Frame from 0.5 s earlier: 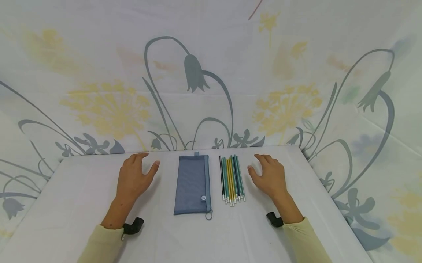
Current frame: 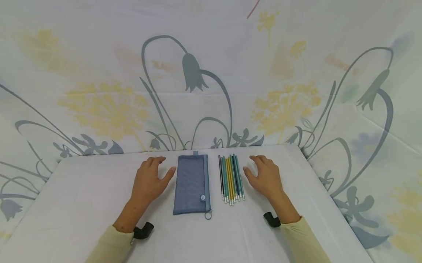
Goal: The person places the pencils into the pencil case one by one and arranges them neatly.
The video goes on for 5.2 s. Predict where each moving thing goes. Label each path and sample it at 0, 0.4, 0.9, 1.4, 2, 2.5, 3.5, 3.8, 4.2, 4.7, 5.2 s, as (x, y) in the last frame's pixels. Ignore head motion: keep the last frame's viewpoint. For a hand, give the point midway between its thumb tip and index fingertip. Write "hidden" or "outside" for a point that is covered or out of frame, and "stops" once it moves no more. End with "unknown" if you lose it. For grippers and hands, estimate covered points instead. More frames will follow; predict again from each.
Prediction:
teal pencil: (240, 177) (240, 177) (240, 177) (240, 177) (240, 177) (240, 177) (241, 177) (241, 177) (241, 177) (238, 177) (231, 175)
left hand: (171, 164) (184, 168) (196, 172) (205, 174) (210, 173) (210, 176) (208, 175) (208, 172) stops
right hand: (249, 162) (247, 164) (245, 166) (244, 165) (242, 167) (243, 175) (242, 175) (242, 174) (242, 175) (239, 174) (233, 174)

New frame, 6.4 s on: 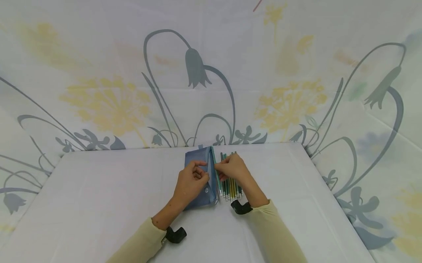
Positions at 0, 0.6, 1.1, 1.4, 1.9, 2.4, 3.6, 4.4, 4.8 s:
right hand: (218, 168) (213, 168) (223, 163) (229, 161) (237, 162) (242, 164) (243, 169) (244, 167) (240, 169)

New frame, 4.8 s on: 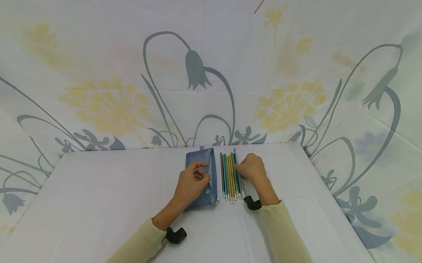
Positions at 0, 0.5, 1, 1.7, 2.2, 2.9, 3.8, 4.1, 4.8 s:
teal pencil: (239, 173) (232, 172) (224, 172) (216, 173) (212, 175) hidden hidden hidden hidden
right hand: (239, 169) (233, 169) (225, 169) (218, 168) (214, 168) (222, 164) (236, 162) (238, 163) (239, 167)

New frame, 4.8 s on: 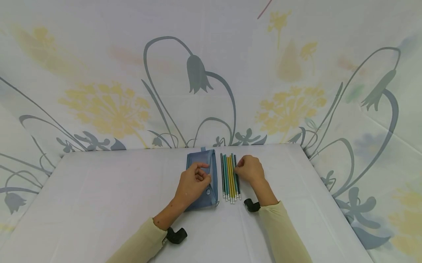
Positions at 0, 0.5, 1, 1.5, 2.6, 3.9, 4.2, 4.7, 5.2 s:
dark striped pencil: (237, 176) (241, 176) (242, 176) (241, 175) (228, 175) (214, 176) (212, 178) hidden hidden
right hand: (239, 168) (242, 170) (242, 169) (241, 169) (228, 169) (216, 168) (215, 168) (221, 164) (231, 161)

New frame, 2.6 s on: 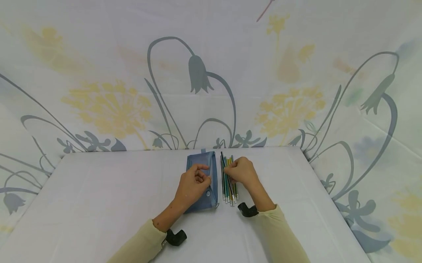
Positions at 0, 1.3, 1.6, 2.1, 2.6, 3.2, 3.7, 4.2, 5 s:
dark striped pencil: (228, 176) (214, 178) (212, 179) hidden hidden hidden hidden hidden hidden
right hand: (228, 171) (217, 170) (215, 169) (221, 166) (231, 162) (236, 165) (238, 168) (239, 172) (240, 172)

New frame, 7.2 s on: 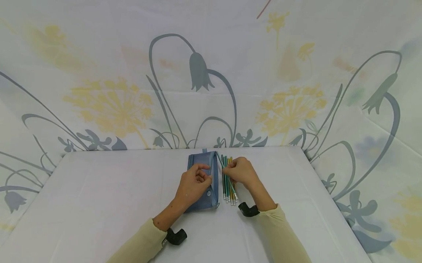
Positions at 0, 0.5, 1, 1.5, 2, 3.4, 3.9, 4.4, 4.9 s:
teal pencil: (227, 175) (219, 177) (215, 178) hidden hidden hidden hidden hidden hidden
right hand: (227, 172) (220, 172) (217, 171) (218, 170) (226, 166) (237, 170) (238, 173) stops

